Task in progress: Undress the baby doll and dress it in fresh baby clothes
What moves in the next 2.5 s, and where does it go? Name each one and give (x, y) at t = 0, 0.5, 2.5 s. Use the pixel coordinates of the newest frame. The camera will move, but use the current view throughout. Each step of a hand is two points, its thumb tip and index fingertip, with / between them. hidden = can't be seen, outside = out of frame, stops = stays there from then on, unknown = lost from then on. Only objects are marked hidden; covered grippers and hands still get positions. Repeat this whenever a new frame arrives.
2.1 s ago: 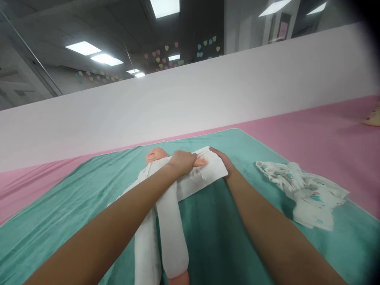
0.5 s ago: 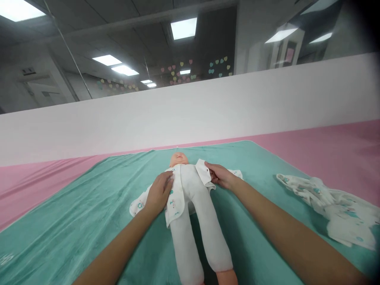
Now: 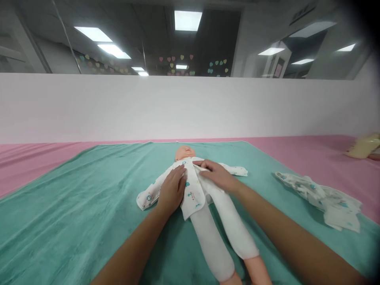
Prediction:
white printed baby shirt: (191, 178) (194, 178) (151, 192)
white printed baby pants: (324, 198) (324, 198) (209, 188)
left hand: (185, 178)/(187, 170) (187, 179)/(190, 172) (176, 172)/(187, 168)
right hand: (203, 171)/(205, 173) (213, 173)/(206, 175) (214, 166)/(213, 162)

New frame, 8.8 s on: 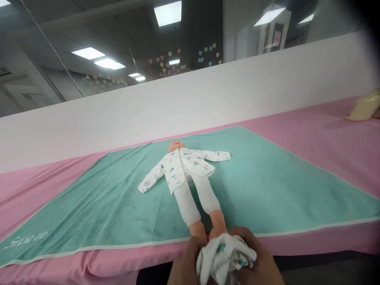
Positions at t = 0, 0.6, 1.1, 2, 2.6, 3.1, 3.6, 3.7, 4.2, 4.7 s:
white printed baby pants: (224, 257) (223, 228) (221, 224) (204, 221) (201, 223) (202, 218) (193, 208) (192, 205) (195, 210) (192, 219)
left hand: (210, 251)/(213, 252) (217, 234)/(222, 217) (215, 220)/(224, 209) (196, 216)/(202, 211) (191, 200)/(194, 199) (197, 202)/(203, 198) (187, 172)/(185, 171) (184, 174)/(186, 175) (181, 187)/(186, 181) (187, 214)/(187, 196)
right hand: (228, 257)/(226, 250) (229, 219)/(220, 207) (229, 212)/(220, 202) (230, 193)/(227, 194) (230, 200)/(218, 185) (205, 176)/(202, 174) (191, 207)/(184, 201) (186, 183)/(180, 185) (191, 185)/(184, 190) (190, 183)/(183, 190)

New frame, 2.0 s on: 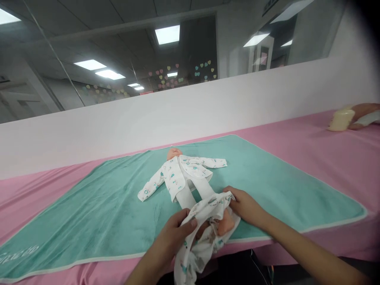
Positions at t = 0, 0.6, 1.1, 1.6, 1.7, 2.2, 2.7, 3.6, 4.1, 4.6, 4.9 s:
white printed baby pants: (205, 226) (202, 227) (202, 221) (194, 214) (192, 212) (196, 217) (194, 225) (193, 229) (194, 227) (189, 240) (192, 236)
left hand: (198, 219)/(203, 216) (192, 205)/(195, 204) (198, 206)/(204, 203) (188, 179)/(186, 178) (186, 180)/(187, 182) (183, 193)/(187, 188) (189, 218)/(188, 202) (178, 213)/(177, 203) (192, 238)/(190, 212) (175, 222)/(178, 213) (189, 245)/(188, 229)
right hand: (228, 199)/(225, 200) (228, 204)/(217, 190) (205, 182)/(202, 180) (193, 211)/(185, 207) (187, 189)/(181, 191) (192, 190)/(185, 196) (191, 189)/(185, 196) (192, 216)/(188, 222) (189, 210)/(186, 211) unknown

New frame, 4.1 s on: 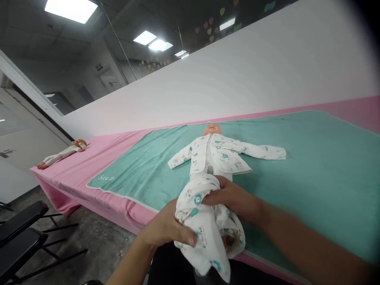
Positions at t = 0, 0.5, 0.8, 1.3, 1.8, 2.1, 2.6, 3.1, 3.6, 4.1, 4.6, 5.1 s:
white printed baby pants: (207, 222) (198, 230) (202, 228) (193, 236) (189, 247) (189, 248) (196, 248) (199, 239) (199, 230) (206, 221) (210, 211) (210, 211)
left hand: (199, 234)/(206, 201) (186, 206)/(192, 198) (195, 237)/(200, 218) (192, 232)/(189, 217) (182, 236)/(184, 228) (179, 235)/(187, 233) (184, 240)/(190, 239) (183, 225)/(197, 216) (186, 239)/(193, 212) (187, 206)/(184, 202) (191, 175)/(192, 166) (180, 166)/(179, 166)

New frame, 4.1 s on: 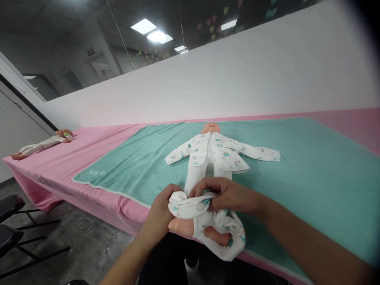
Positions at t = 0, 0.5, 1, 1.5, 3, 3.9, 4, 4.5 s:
white printed baby shirt: (211, 149) (211, 149) (214, 149) (215, 149) (224, 142) stops
white printed baby pants: (207, 220) (211, 210) (211, 210) (216, 217) (189, 199) (197, 186) (199, 185) (206, 186)
left hand: (187, 204)/(183, 200) (192, 173)/(192, 164) (178, 163)/(177, 163) (205, 197)/(203, 197) (187, 165)/(190, 159) (193, 159)/(198, 157) (195, 158)/(198, 155) (195, 156)/(197, 148)
right hand: (211, 209)/(197, 199) (213, 167)/(214, 171) (216, 165)/(221, 174) (214, 168)/(222, 177) (208, 175)/(203, 183) (223, 162)/(218, 152) (224, 161)/(219, 154) (224, 152)/(219, 146)

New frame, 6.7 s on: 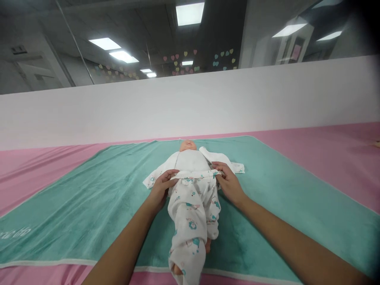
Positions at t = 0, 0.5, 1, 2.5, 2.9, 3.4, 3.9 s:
white printed baby pants: (193, 212) (202, 208) (198, 207) (195, 202) stops
left hand: (178, 179)/(179, 172) (183, 183)/(179, 182) (180, 179)/(180, 170) (179, 174)/(177, 173) (183, 175)/(178, 173) (182, 177)/(178, 173) (183, 176)/(181, 172)
right hand: (217, 174)/(214, 173) (211, 161)/(211, 162) (211, 167)/(204, 159) (211, 179)/(208, 173) (209, 174)/(210, 171) (214, 173)/(212, 170) (213, 168)/(210, 170)

